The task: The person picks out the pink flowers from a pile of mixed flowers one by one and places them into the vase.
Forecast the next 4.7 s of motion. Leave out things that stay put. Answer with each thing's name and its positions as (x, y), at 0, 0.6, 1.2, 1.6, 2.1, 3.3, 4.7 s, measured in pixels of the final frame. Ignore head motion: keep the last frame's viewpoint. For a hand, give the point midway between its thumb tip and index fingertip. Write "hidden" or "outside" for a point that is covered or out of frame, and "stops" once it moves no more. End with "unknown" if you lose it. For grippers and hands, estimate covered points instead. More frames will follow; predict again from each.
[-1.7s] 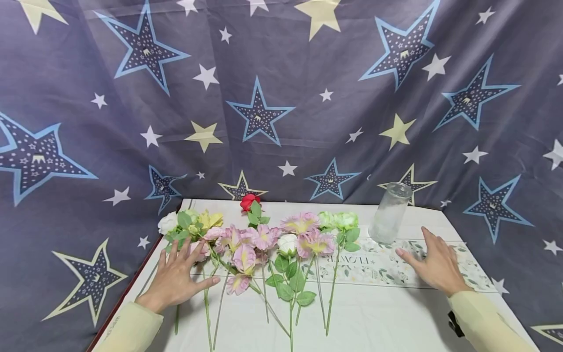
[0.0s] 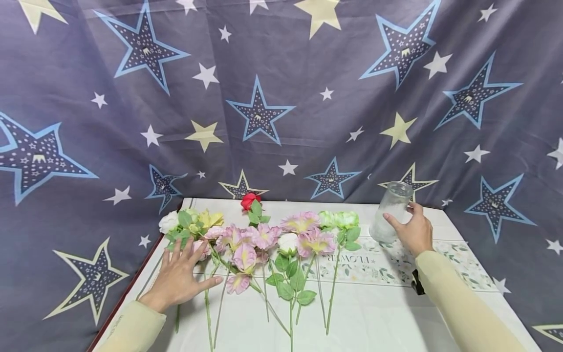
clear glass vase: (390, 212) (391, 212) (390, 215) (388, 219) (386, 223) (383, 239) (386, 246)
right hand: (390, 206) (389, 205) (389, 206) (387, 210) (385, 215) (382, 230) (385, 239)

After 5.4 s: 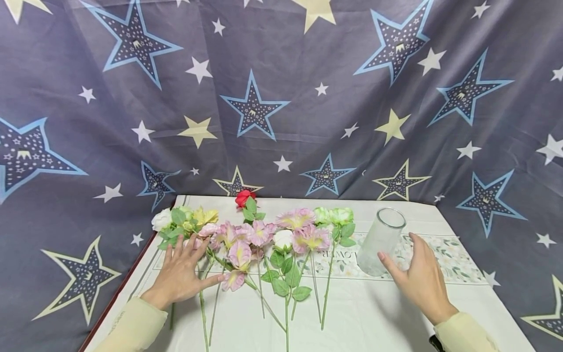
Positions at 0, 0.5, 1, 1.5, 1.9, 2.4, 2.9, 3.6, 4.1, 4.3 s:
pale pink peony stem with two blooms and a bud: (206, 239) (206, 239) (206, 239) (206, 239) (206, 239) (206, 239) (206, 239) (184, 250) stops
left hand: (210, 255) (216, 258) (205, 255) (191, 268) (192, 279) (199, 280) (194, 285) (191, 300) (188, 305) (187, 304)
right hand: (388, 241) (368, 260) (346, 265) stops

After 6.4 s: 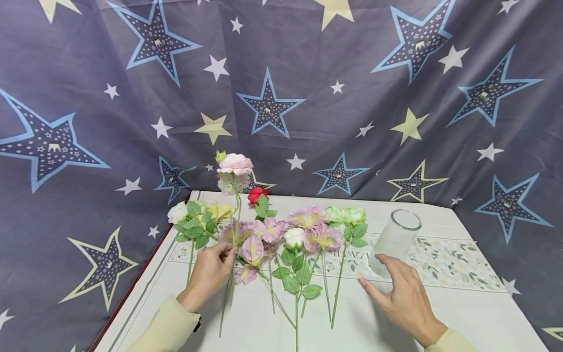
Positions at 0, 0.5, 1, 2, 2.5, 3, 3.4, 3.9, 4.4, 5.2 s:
pale pink peony stem with two blooms and a bud: (234, 184) (252, 176) (271, 173) (298, 175) (303, 180) (312, 181) (316, 181) (320, 183) (315, 183) (340, 169)
left hand: (230, 251) (249, 246) (266, 246) (297, 249) (310, 251) (321, 251) (324, 249) (328, 251) (328, 251) (310, 251)
right hand: (361, 266) (361, 265) (358, 263) (351, 263) (346, 260) (331, 259) (324, 258) (324, 258) (328, 257) (345, 248)

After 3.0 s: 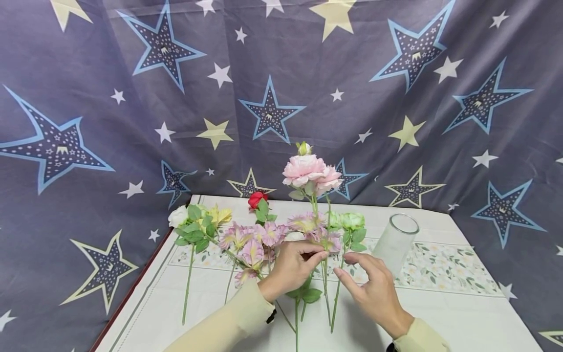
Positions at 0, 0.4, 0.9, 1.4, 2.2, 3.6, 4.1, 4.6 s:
pale pink peony stem with two blooms and a bud: (313, 185) (316, 184) (321, 187) (316, 186) (340, 173) (395, 140) (410, 126) (427, 112)
left hand: (322, 253) (325, 252) (328, 254) (329, 253) (310, 254) (268, 265) (255, 268) (249, 269)
right hand: (332, 262) (325, 260) (325, 260) (329, 259) (345, 250) (377, 225) (386, 214) (401, 201)

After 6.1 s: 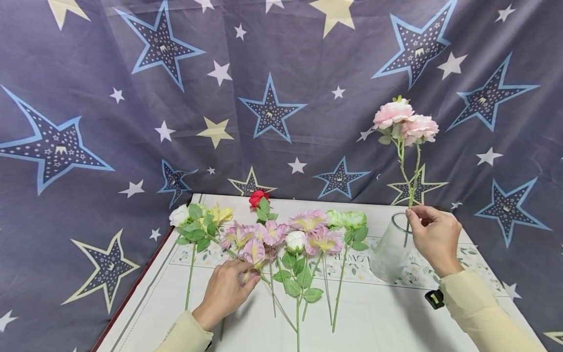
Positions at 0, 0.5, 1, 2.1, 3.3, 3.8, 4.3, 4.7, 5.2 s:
pale pink peony stem with two blooms and a bud: (405, 132) (399, 141) (394, 153) (407, 185) stops
left hand: (251, 271) (252, 272) (252, 271) (250, 269) (266, 267) (265, 264) (261, 265) (261, 262) (264, 258)
right hand: (401, 208) (398, 214) (396, 217) (390, 227) (361, 262) (358, 267) (353, 273) stops

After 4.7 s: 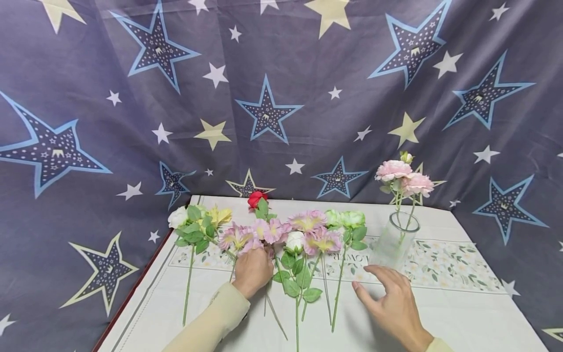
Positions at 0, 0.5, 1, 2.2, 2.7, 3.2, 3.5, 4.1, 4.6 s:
pink-purple iris with yellow center: (271, 232) (274, 225) (279, 214) (306, 219) (314, 225) (320, 230) (325, 231) (338, 225) (354, 213)
left hand: (259, 263) (262, 259) (274, 249) (306, 254) (316, 256) (320, 261) (321, 262) (312, 260) (295, 262)
right hand: (351, 274) (352, 271) (349, 267) (335, 260) (323, 262) (319, 268) (320, 269) (328, 264) (342, 255)

